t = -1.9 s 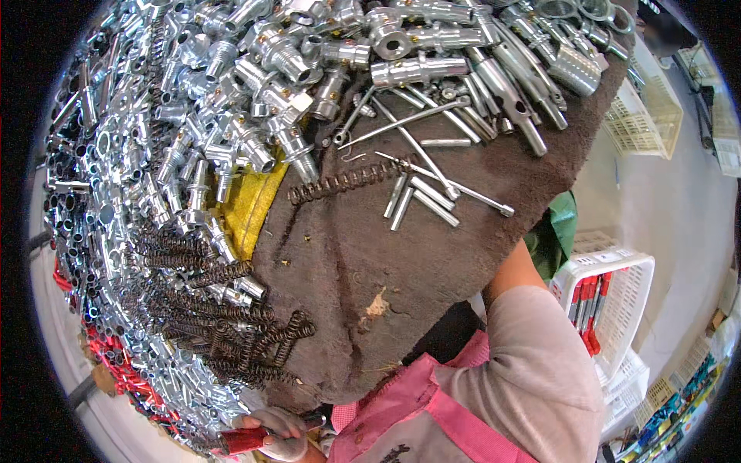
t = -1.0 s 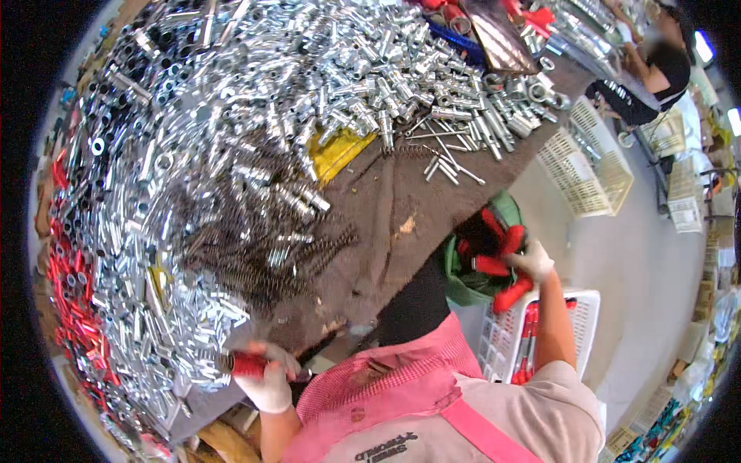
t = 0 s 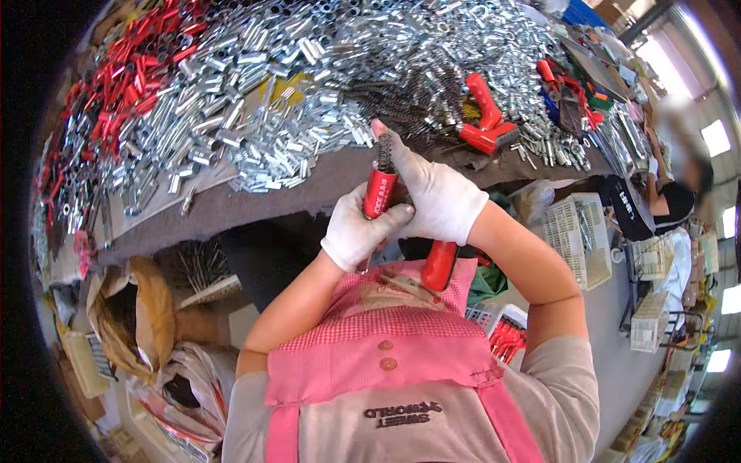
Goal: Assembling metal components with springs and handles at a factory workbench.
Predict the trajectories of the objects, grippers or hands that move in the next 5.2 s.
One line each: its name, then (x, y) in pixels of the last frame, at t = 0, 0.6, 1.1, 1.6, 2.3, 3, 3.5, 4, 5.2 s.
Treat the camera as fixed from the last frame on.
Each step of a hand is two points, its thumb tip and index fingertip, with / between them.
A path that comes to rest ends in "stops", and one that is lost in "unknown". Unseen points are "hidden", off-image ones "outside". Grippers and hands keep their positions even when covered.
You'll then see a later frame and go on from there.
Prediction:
red pistol-grip handle: (440, 262) (374, 258) (415, 246) (392, 287) (384, 255) (381, 267) (353, 231) (340, 265) (271, 246)
steel barrel with red sleeve: (379, 193) (306, 243) (333, 284) (366, 308) (321, 230) (307, 233) (301, 208) (312, 226) (329, 217)
dark coil spring: (384, 152) (303, 221) (361, 268) hidden hidden hidden hidden hidden hidden
left hand: (408, 211)/(402, 194) (333, 257)/(330, 239) (342, 298)/(334, 279) (366, 332)/(365, 320) (292, 223)/(287, 208) (210, 183)/(234, 167) (236, 156)/(255, 152) (275, 175)/(296, 156) (326, 229)/(341, 211)
right hand: (390, 232)/(387, 124) (374, 256)/(355, 253) (419, 274)/(408, 244) (408, 284)/(395, 275) (381, 226)/(363, 261) (372, 244)/(331, 259) (340, 245)/(333, 208) (476, 61)/(474, 53) (339, 185)/(341, 162)

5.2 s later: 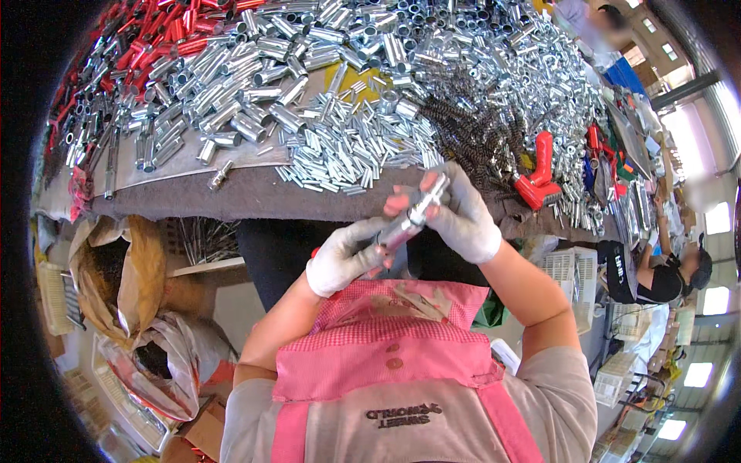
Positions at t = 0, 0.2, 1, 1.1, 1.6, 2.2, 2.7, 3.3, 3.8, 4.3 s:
red pistol-grip handle: (316, 252) (292, 245) (305, 259) (309, 257) (310, 279) (320, 285) (406, 318) (407, 295) (395, 297) hidden
steel barrel with red sleeve: (388, 237) (380, 228) (396, 231) (407, 244) (414, 265) (421, 276) (378, 285) (388, 279) (382, 284) (381, 276)
stepped metal nozzle: (433, 194) (421, 197) (423, 208) (433, 214) (478, 240) (481, 253) hidden hidden hidden hidden
chrome cylindrical cap: hidden hidden (440, 202) (439, 235) (457, 254) (458, 263) (294, 167) hidden hidden hidden
left hand: (385, 251)/(399, 233) (375, 247)/(382, 223) (386, 248)/(398, 233) (396, 256)/(410, 241) (413, 278)/(419, 261) (420, 287)/(426, 271) (332, 224)/(339, 191) (371, 261)/(377, 261) (376, 281)/(376, 286) (390, 252)/(387, 248)
right hand: (422, 216)/(425, 190) (406, 227)/(411, 197) (458, 206)/(440, 186) (464, 241)/(443, 232) (478, 238)/(471, 185) (475, 290)/(460, 192) (402, 329)/(403, 253) (405, 312)/(408, 287) (396, 299)/(397, 281) (391, 282)/(388, 270)

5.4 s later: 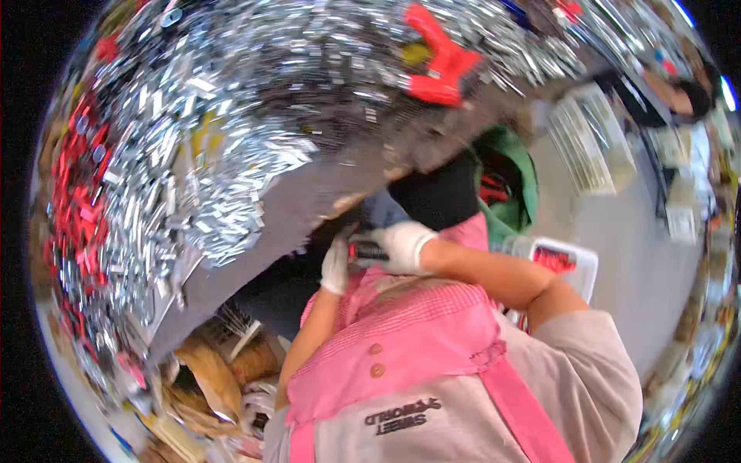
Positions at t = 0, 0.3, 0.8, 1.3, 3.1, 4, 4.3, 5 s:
red pistol-grip handle: (368, 251) (518, 224) (497, 340) hidden hidden hidden hidden hidden
steel barrel with red sleeve: (445, 239) (470, 234) (505, 305) hidden hidden hidden hidden hidden
slim metal piston rod: hidden hidden hidden hidden hidden (219, 221) (251, 210) (247, 207)
left hand: (359, 247)/(352, 229) (443, 252)/(456, 217) (419, 251)/(431, 225) (284, 205)/(282, 192) (246, 245)/(243, 217) (211, 247)/(224, 223) (233, 248)/(247, 230) (253, 232)/(238, 224)
right hand: (387, 259)/(381, 241) (524, 259)/(533, 226) (493, 337)/(494, 333) (533, 270)/(529, 276) (249, 236)/(216, 217) (223, 134)/(218, 120) (267, 167)/(235, 165) (210, 17)/outside

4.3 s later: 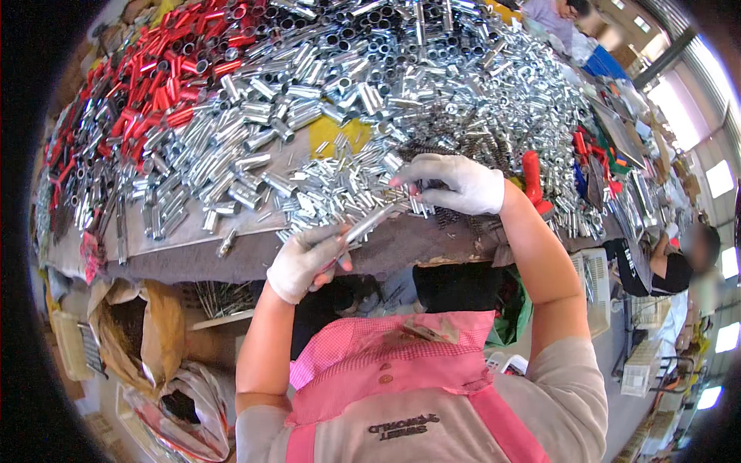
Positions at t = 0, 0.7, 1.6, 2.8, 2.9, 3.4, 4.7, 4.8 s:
slim metal piston rod: (370, 222) (361, 217) (373, 276) hidden hidden hidden hidden hidden
long slotted steel tube: hidden hidden (413, 247) (337, 274) (341, 276) (340, 259) (285, 286) (285, 292)
left hand: (339, 240)/(348, 233) (353, 239)/(342, 224) (362, 270)/(370, 264) (321, 269)/(337, 264) (328, 269)/(344, 258) (337, 277)/(336, 250) (265, 262)/(291, 255) (265, 271)/(293, 261)
right hand: (420, 203)/(395, 184) (400, 46)/(415, 42) (442, 221)/(432, 219) (392, 203)/(379, 196) (372, 239)/(358, 232) (356, 261)/(356, 255) (269, 152)/(264, 136) (268, 175)/(258, 160)

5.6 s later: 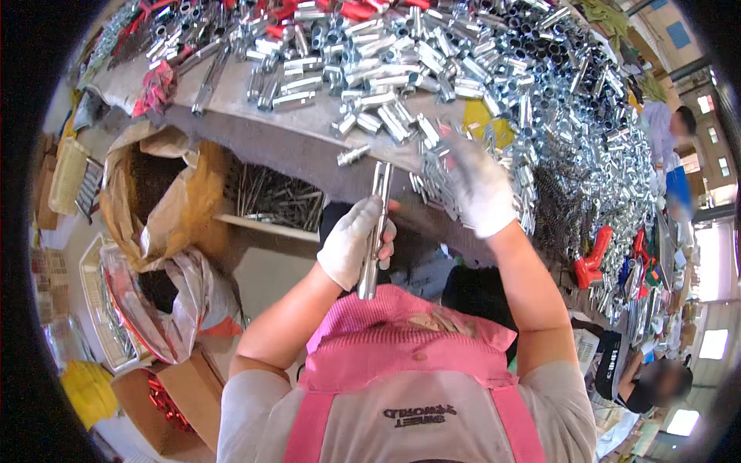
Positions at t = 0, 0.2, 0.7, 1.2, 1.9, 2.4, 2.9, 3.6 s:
long slotted steel tube: (375, 230) (351, 159) (394, 144) (366, 125) (456, 180) (444, 238) (432, 287) hidden
red metal sleeve: hidden hidden hidden (407, 32) (538, 191) (467, 244) (470, 241) (474, 293)
dark coil spring: hidden hidden hidden hidden hidden hidden (536, 235) (498, 285)
left hand: (373, 200)/(395, 206) (359, 157)/(372, 145) (403, 169)/(383, 132) (376, 140)/(355, 117) (450, 199)/(445, 183) (468, 270)/(462, 233) (475, 267)/(469, 254) (475, 315)/(478, 294)
right hand: (449, 169)/(441, 139) (486, 140)/(485, 125) (312, 25)/outside (414, 40)/(411, 18) (542, 201)/(542, 180) (523, 238)/(527, 224) (543, 232)/(549, 225) (578, 294)/(583, 272)

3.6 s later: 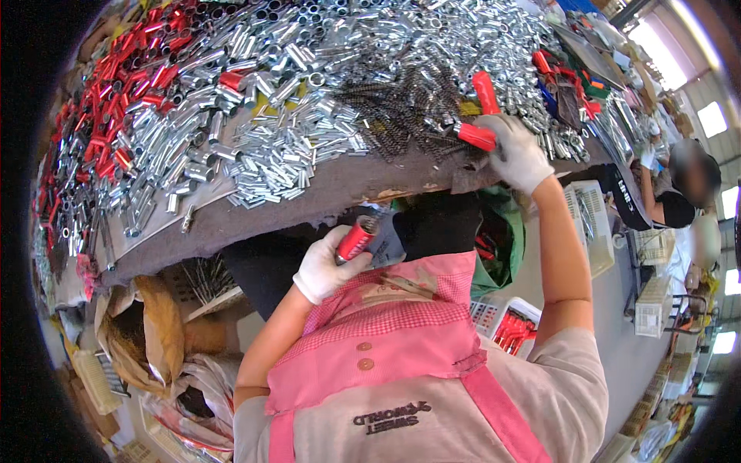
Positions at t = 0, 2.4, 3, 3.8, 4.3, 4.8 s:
red pistol-grip handle: (483, 138) (381, 266) (385, 256) (342, 277) (278, 253) (301, 300)
long slotted steel tube: hidden (228, 184) (253, 168) (359, 194) (358, 206) (314, 215)
red metal sleeve: (355, 240) (316, 225) (336, 216) (348, 251) (326, 266) (305, 281)
stepped metal nozzle: hidden hidden hidden hidden (383, 171) (319, 170)
left hand: (371, 260)/(364, 238) (236, 169)/(254, 167) (269, 161)/(280, 174) (349, 199)/(366, 190) (349, 222)/(359, 202) (306, 226)/(326, 218)
right hand: (488, 158)/(472, 133) (366, 248)/(341, 250) (398, 228)/(339, 241) (514, 108)/(523, 96) (380, 191)/(374, 170) (334, 111)/(334, 97)

